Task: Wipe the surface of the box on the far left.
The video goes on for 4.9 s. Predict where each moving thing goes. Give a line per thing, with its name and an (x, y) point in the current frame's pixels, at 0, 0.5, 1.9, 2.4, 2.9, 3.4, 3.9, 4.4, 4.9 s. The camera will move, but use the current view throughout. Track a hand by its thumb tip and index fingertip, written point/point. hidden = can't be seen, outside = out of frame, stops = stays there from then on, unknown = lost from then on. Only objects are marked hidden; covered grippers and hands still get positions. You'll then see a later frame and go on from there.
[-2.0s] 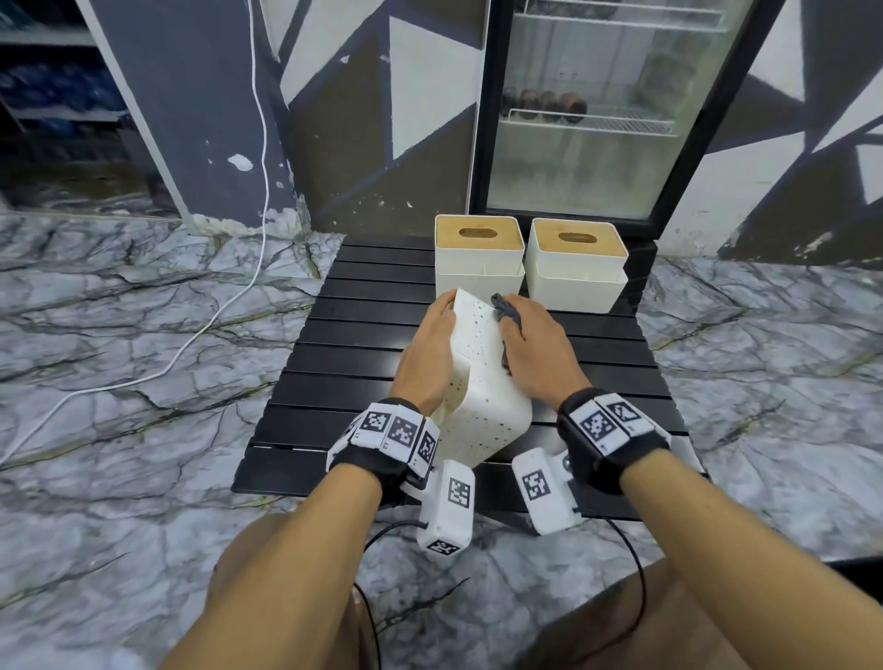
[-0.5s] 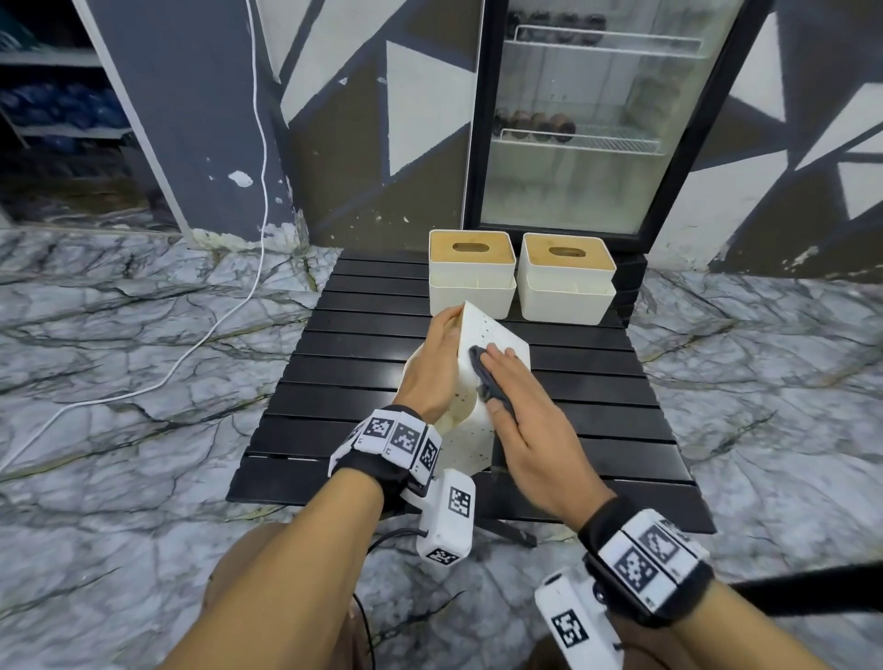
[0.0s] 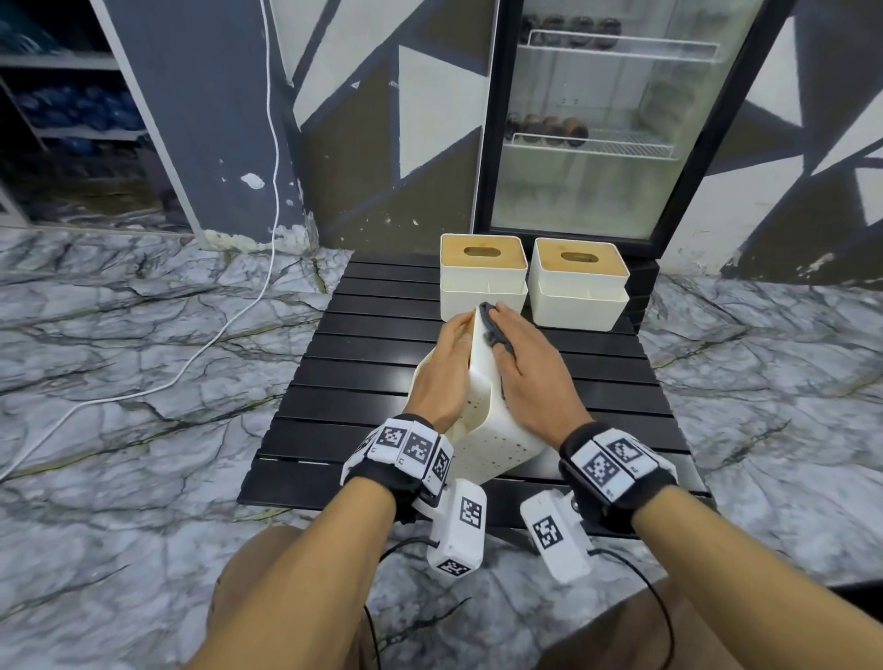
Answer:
white tissue box with wooden lid: (477, 397) (480, 394) (485, 398) (493, 398) (454, 395) (453, 405) (449, 407) (463, 405) (472, 395)
dark grey cloth: (494, 330) (502, 376) (506, 328) (562, 384) (561, 435) (550, 434) (574, 483) stops
left hand: (470, 319)/(483, 311) (475, 323)/(490, 317) (475, 323)/(489, 316) (477, 324)/(488, 314) (493, 345)/(500, 327) (519, 378)/(510, 359) (505, 414)/(479, 384) (500, 422)/(470, 392) (495, 423)/(491, 391)
right hand: (499, 343)/(491, 307) (505, 386)/(488, 346) (509, 337)/(500, 308) (562, 369)/(545, 358) (561, 418)/(553, 404) (532, 441)/(546, 400) (502, 389)/(497, 346) (508, 411)/(518, 378) (514, 403)/(512, 381)

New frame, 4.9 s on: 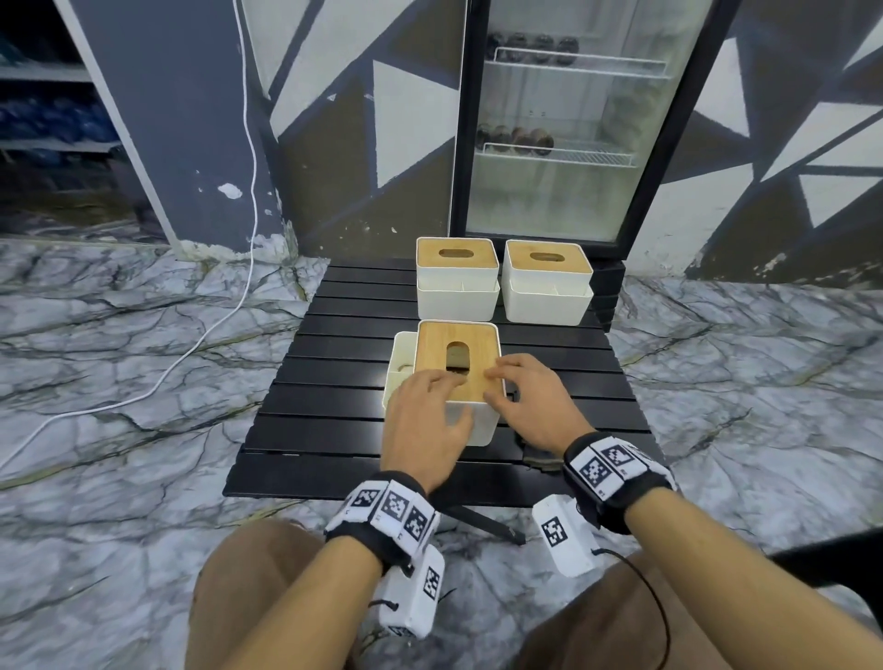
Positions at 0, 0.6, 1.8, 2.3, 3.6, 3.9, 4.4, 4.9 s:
white tissue box with wooden lid: (447, 383) (455, 385) (434, 383) (429, 381) (438, 370) stops
dark grey cloth: (535, 455) (535, 455) (535, 455) (529, 420) (467, 337) (465, 306) (460, 349) (473, 306)
left hand: (468, 407)/(464, 378) (439, 402)/(449, 389) (412, 386)/(435, 375) (484, 369)/(471, 353) (425, 317)/(435, 300) stops
right hand: (486, 389)/(484, 369) (474, 400)/(471, 390) (472, 392)/(480, 383) (517, 434)/(524, 400) (474, 350)/(471, 321) (477, 315)/(471, 296) (469, 372)/(464, 337) (483, 315)/(477, 299)

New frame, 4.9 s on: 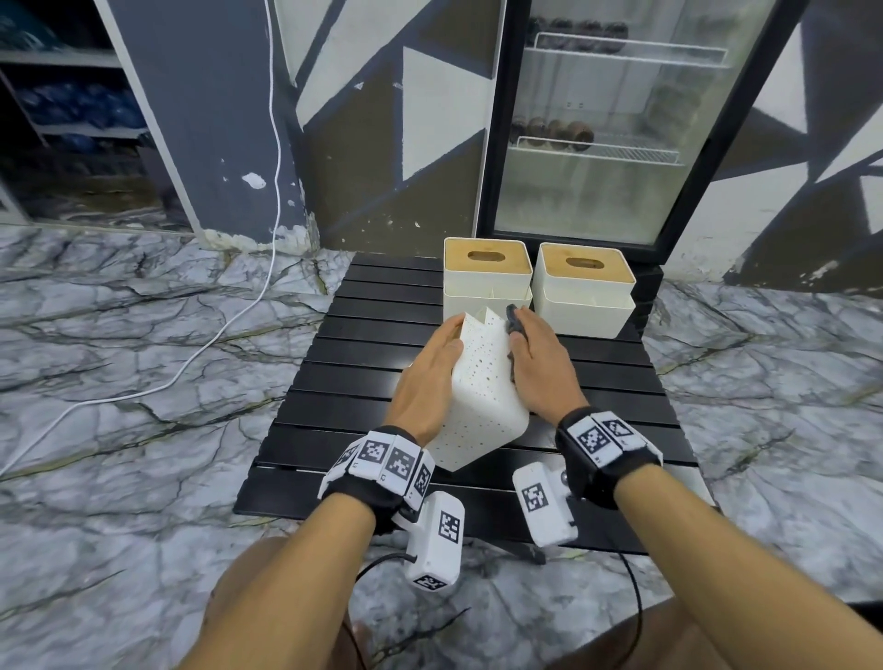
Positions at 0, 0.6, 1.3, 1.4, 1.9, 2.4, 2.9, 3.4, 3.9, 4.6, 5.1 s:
dark grey cloth: (513, 327) (512, 367) (551, 360) (566, 367) (480, 362) (489, 332) (491, 331) (476, 369) (480, 317) (537, 350) (563, 437)
left hand: (457, 337)/(469, 310) (463, 337)/(473, 312) (468, 341)/(481, 315) (472, 341)/(487, 315) (473, 344)/(497, 327) (463, 340)/(477, 319) (463, 339)/(477, 316) (457, 339)/(474, 318) (459, 334)/(471, 314) (467, 332)/(481, 315) (479, 337)/(497, 318)
right hand: (518, 331)/(511, 311) (515, 377)/(511, 341) (555, 356)/(542, 353) (572, 362)/(558, 358) (487, 373)/(480, 328) (494, 346)/(489, 306) (494, 338)/(491, 304) (478, 384)/(469, 335) (486, 330)/(482, 297) (542, 353)/(530, 336) (567, 432)/(562, 411)

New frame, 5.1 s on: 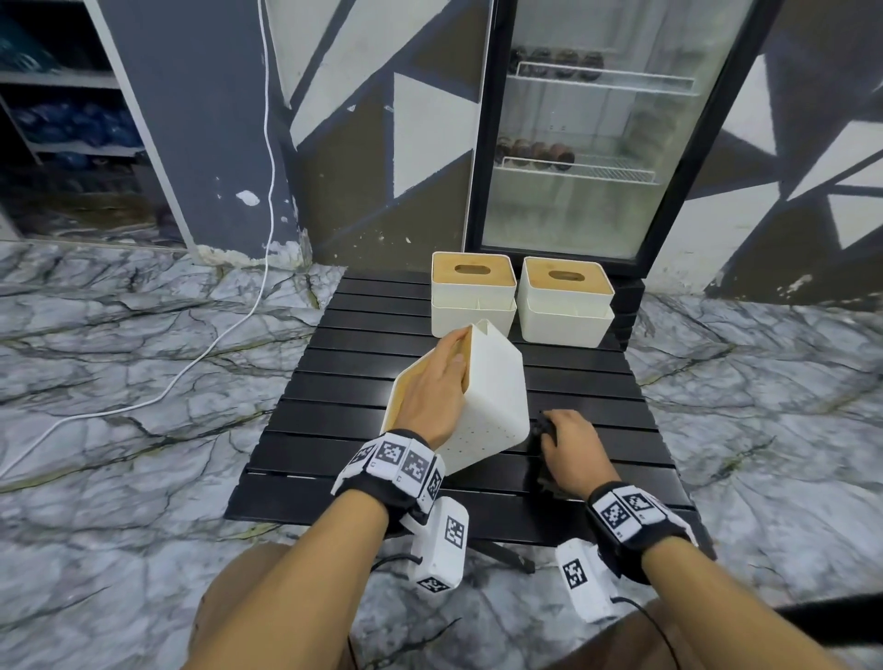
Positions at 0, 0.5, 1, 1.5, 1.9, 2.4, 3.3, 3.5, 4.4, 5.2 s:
white tissue box with wooden lid: (465, 398) (443, 409) (453, 418) (454, 412) (459, 408) (441, 407) (423, 408) (422, 404) (432, 389) (424, 392)
dark grey cloth: (545, 441) (553, 482) (553, 482) (553, 482) (553, 482) (553, 482) (547, 453) (538, 449) (460, 385) (448, 372)
left hand: (462, 344)/(479, 326) (490, 379)/(495, 364) (481, 386)/(479, 358) (425, 410)/(415, 381) (438, 403)/(436, 366) (456, 428)/(440, 397) (488, 400)/(484, 377) (483, 382)/(486, 363) (419, 334)/(427, 315) (410, 335)/(420, 317)
right hand: (549, 436)/(544, 417) (524, 400)/(522, 386) (493, 440)/(507, 392) (499, 429)/(508, 384) (498, 408)/(516, 376) (478, 413)/(494, 371) (540, 462)/(543, 426) (545, 450)/(533, 427) (458, 397)/(464, 359) (455, 384)/(450, 346)

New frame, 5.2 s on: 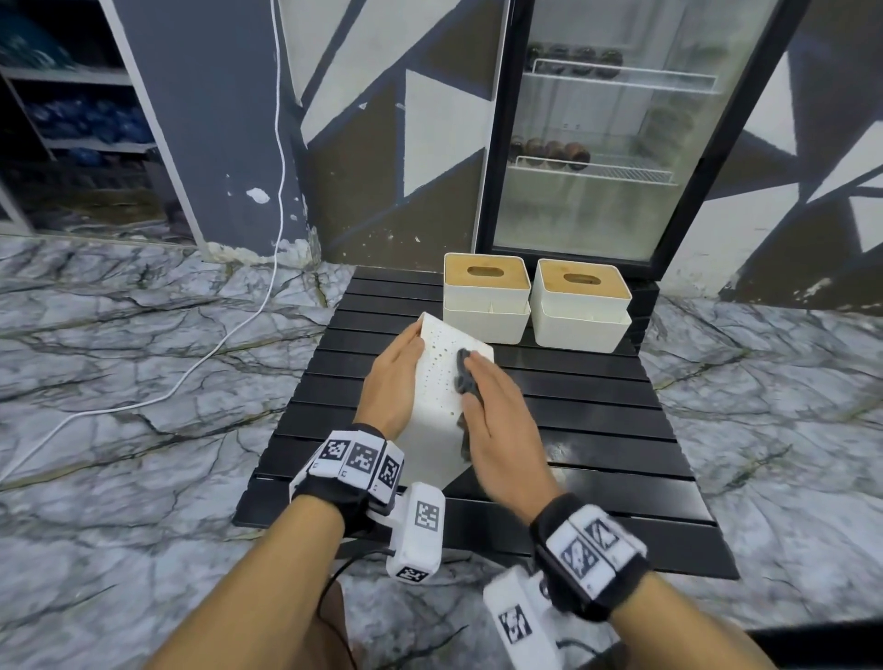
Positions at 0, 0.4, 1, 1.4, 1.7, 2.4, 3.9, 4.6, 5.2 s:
white tissue box with wooden lid: (437, 399) (434, 399) (436, 400) (439, 400) (445, 400) (444, 402) (454, 405) (457, 402) (471, 405)
dark grey cloth: (466, 383) (461, 363) (462, 402) (465, 345) (476, 345) (446, 402) (457, 334) (464, 332) (534, 374)
left hand: (424, 341)/(433, 321) (420, 340)/(431, 319) (422, 342)/(431, 325) (424, 340)/(433, 319) (429, 339)/(438, 318) (439, 335)/(448, 319) (440, 338)/(449, 322) (440, 338)/(451, 324) (453, 338)/(462, 320)
right hand: (470, 392)/(466, 353) (465, 367)/(464, 335) (464, 418)/(462, 373) (471, 348)/(463, 332) (480, 335)/(470, 338) (452, 419)/(445, 372) (462, 340)/(461, 310) (470, 332)/(462, 314) (540, 363)/(524, 357)

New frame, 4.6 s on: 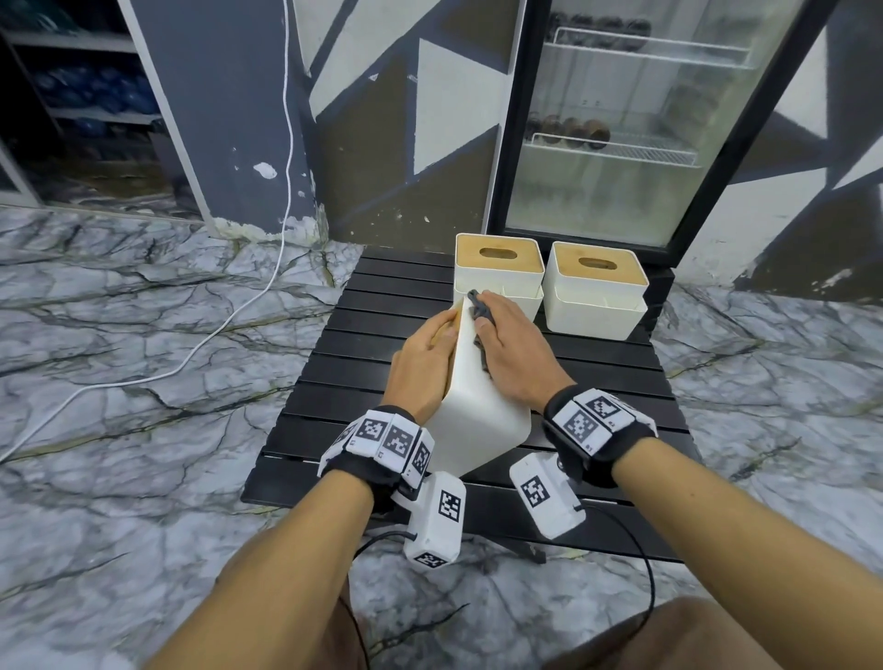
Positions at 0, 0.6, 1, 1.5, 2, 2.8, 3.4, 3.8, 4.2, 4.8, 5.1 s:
white tissue box with wooden lid: (468, 387) (482, 390) (462, 389) (463, 387) (475, 405) (468, 415) (475, 403) (468, 398) (476, 403) (462, 407) (464, 405)
dark grey cloth: (480, 315) (552, 362) (500, 377) (566, 419) (580, 453) (604, 494) stops
left hand: (453, 320)/(464, 306) (466, 321)/(475, 302) (453, 320)/(464, 306) (450, 317)/(457, 304) (523, 372)/(531, 357) (493, 439)/(489, 386) (439, 402)/(419, 366) (514, 426)/(490, 389) (471, 416)/(472, 392) (444, 392)/(465, 371) (500, 402)/(497, 376)
right hand: (483, 315)/(476, 297) (555, 349)/(538, 343) (497, 374)/(491, 341) (565, 405)/(550, 395) (573, 435)/(574, 417) (525, 412)/(525, 371) (530, 419)/(530, 402) (517, 382)/(515, 347) (518, 406)/(526, 375) (490, 425)/(498, 407) (554, 417)/(564, 395)

